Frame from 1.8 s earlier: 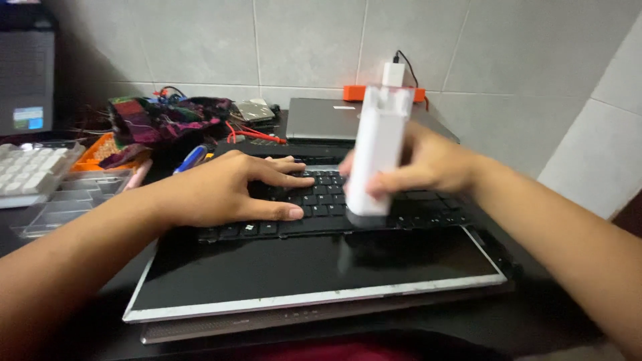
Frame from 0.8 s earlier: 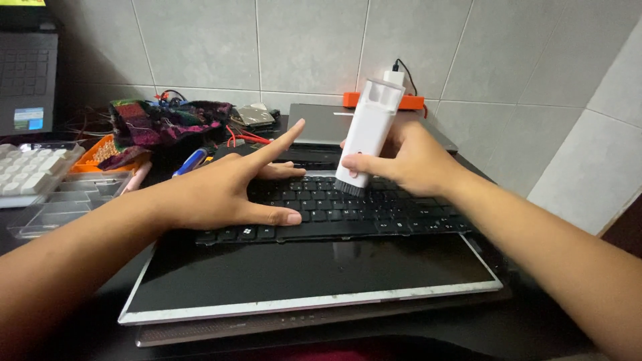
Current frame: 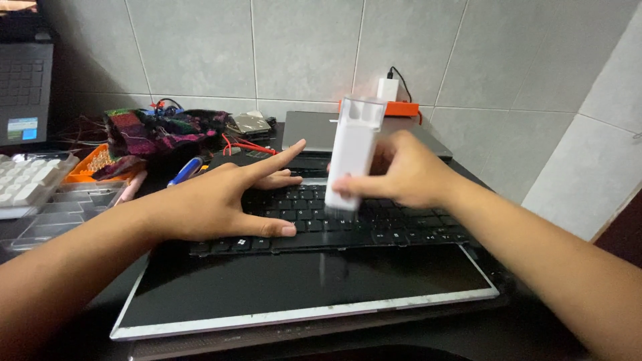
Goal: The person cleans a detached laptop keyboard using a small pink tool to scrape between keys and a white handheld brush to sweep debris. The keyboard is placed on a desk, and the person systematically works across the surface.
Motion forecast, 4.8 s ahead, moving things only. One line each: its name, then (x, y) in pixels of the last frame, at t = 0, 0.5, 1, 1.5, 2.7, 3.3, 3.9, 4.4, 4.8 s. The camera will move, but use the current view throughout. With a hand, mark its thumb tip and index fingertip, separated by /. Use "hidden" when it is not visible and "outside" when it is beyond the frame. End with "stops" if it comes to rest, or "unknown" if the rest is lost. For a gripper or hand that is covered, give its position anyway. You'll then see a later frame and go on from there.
white handheld cleaning brush: (353, 157) (345, 168) (347, 154) (343, 158) (324, 151) (317, 157) (323, 146) (312, 157) (317, 155)
left hand: (287, 235)/(305, 140) (290, 237)/(306, 141) (265, 187)/(242, 188) (267, 187)/(255, 186) (264, 191)/(259, 191) (267, 190)/(259, 190) (266, 191)/(261, 190) (266, 191)/(264, 189) (269, 158)/(283, 175)
right hand: (339, 189)/(334, 171) (333, 204)/(329, 190) (329, 187)/(321, 165) (336, 191)/(331, 165) (308, 182)/(315, 169) (305, 187)/(309, 175) (303, 178)/(310, 162) (302, 195)/(303, 182) (299, 186)/(303, 180)

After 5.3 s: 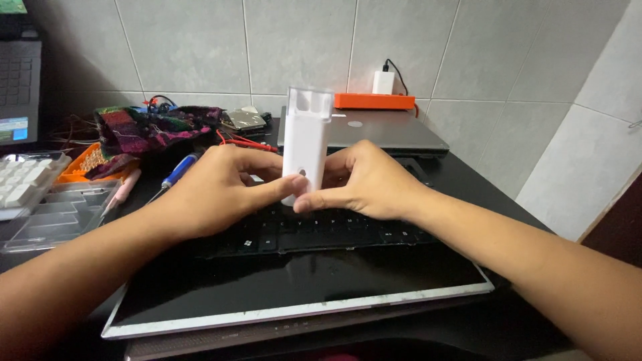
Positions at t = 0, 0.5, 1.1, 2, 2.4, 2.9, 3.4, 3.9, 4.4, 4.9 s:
white handheld cleaning brush: (305, 149) (261, 152) (239, 150) (237, 151) (236, 141) (242, 160) (260, 159) (251, 138) (278, 162) (271, 155)
left hand: (302, 184)/(306, 177) (268, 193)/(271, 175) (249, 184)/(253, 167) (244, 184)/(252, 166) (250, 177)/(255, 155) (249, 197)/(261, 179) (271, 192)/(271, 181) (269, 174)/(265, 155) (286, 200)/(290, 182) (281, 190)/(284, 178)
right hand: (296, 208)/(297, 187) (316, 215)/(299, 182) (313, 204)/(299, 183) (310, 198)/(297, 186) (311, 199)/(297, 186) (311, 199)/(299, 187) (309, 199)/(297, 186) (310, 198)/(298, 187) (312, 192)/(300, 187) (313, 190)/(301, 184)

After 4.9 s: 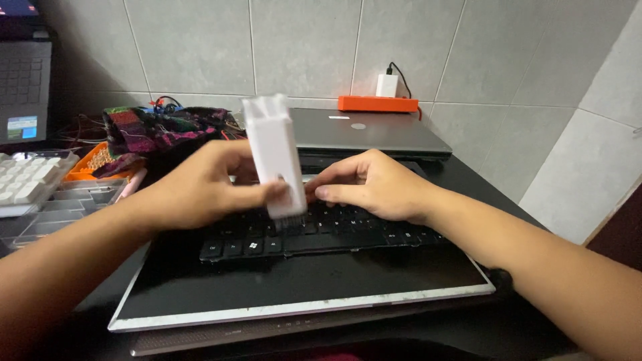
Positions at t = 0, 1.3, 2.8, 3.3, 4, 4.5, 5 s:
white handheld cleaning brush: (275, 160) (276, 164) (312, 159) (337, 153) (387, 155) (380, 156) (400, 157)
left hand: (285, 196)/(287, 184) (288, 200)/(289, 186) (305, 197)/(310, 141) (298, 213)/(320, 195) (289, 214)/(313, 197) (278, 207)/(303, 194) (275, 201)/(292, 200)
right hand: (316, 195)/(304, 189) (317, 192)/(305, 186) (315, 199)/(301, 184) (331, 194)/(326, 176) (373, 195)/(351, 169) (365, 195)/(349, 172) (391, 198)/(372, 177)

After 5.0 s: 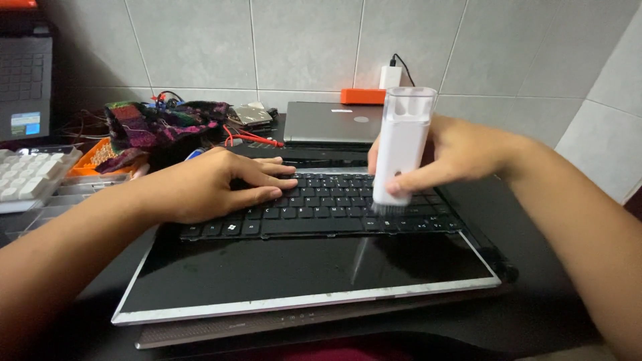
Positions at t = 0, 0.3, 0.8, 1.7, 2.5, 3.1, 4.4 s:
white handheld cleaning brush: (402, 150) (423, 147) (436, 156) (442, 146) (419, 155) (368, 148) (429, 141)
right hand: (393, 192)/(373, 172) (416, 183)/(398, 169) (438, 200)/(412, 188) (438, 179)/(415, 169) (420, 197)/(390, 184) (372, 188)/(345, 163) (417, 174)/(403, 160)

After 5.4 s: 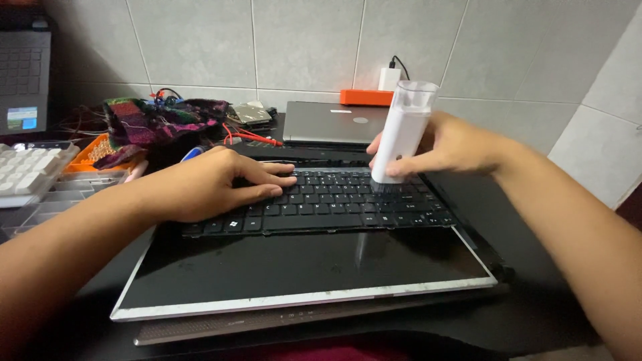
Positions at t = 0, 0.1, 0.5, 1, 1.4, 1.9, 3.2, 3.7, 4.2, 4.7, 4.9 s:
white handheld cleaning brush: (402, 135) (410, 149) (405, 146) (432, 148) (416, 146) (347, 148) (336, 157) (301, 139) (268, 138) (262, 142) (266, 148)
left hand: (280, 191)/(297, 184) (280, 190)/(298, 183) (280, 192)/(297, 183) (277, 195)/(297, 183) (278, 193)/(298, 182) (279, 193)/(297, 184) (274, 240)/(301, 184) (270, 246)/(267, 101) (267, 240)/(292, 144) (262, 241)/(288, 150) (262, 242)/(288, 167)
right hand: (389, 176)/(372, 146) (391, 200)/(366, 166) (395, 193)/(377, 163) (437, 185)/(409, 170) (416, 188)/(387, 169) (328, 194)/(319, 168) (326, 204)/(305, 177) (289, 182)/(288, 165) (260, 187)/(257, 166) (251, 189)/(254, 174) (261, 193)/(255, 177)

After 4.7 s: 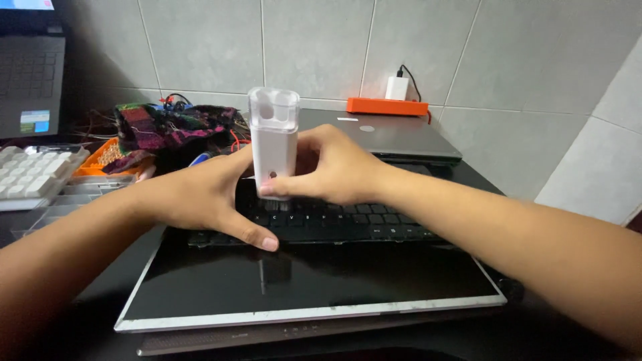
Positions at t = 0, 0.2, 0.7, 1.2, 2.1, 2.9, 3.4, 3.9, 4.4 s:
white handheld cleaning brush: (274, 146) (278, 153) (277, 155) (254, 153) (245, 138) (310, 142) (383, 148) (444, 150) (424, 158)
left hand: (271, 246)/(299, 155) (271, 247)/(299, 172) (262, 245)/(295, 145) (206, 103)/(304, 137) (197, 98)/(312, 150) (219, 115)/(283, 118) (290, 235)/(298, 184) (285, 230)/(306, 177) (286, 230)/(306, 176)
right hand: (262, 193)/(265, 178) (272, 198)/(265, 181) (269, 203)/(265, 185) (248, 197)/(251, 187) (238, 184)/(241, 169) (297, 184)/(301, 166) (372, 186)/(370, 164) (431, 186)/(433, 178) (417, 193)/(415, 185)

